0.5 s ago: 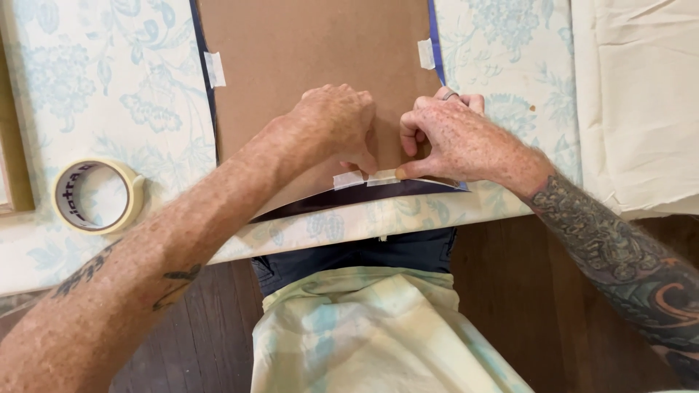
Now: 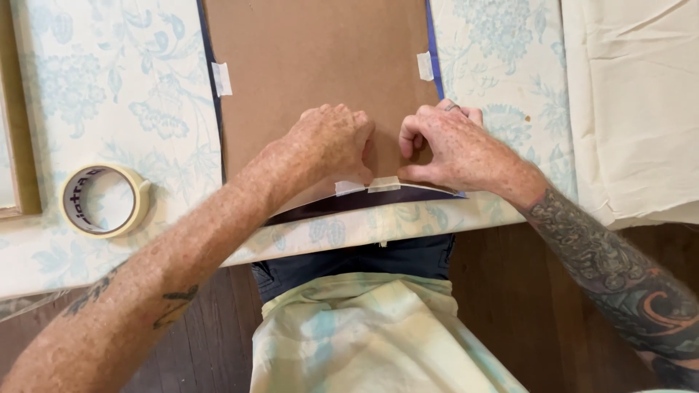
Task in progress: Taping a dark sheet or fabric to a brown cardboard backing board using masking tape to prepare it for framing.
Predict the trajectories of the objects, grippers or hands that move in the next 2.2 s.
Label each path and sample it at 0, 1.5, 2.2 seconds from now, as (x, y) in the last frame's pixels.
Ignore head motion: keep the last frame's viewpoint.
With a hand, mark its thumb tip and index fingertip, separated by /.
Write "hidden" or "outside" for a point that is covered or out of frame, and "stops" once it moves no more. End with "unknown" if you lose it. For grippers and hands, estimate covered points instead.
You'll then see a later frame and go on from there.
left hand: (375, 184)/(360, 159) (145, 232)/(117, 195) (131, 234)/(113, 184)
right hand: (400, 179)/(411, 161) (157, 223)/(114, 171) (132, 202)/(114, 184)

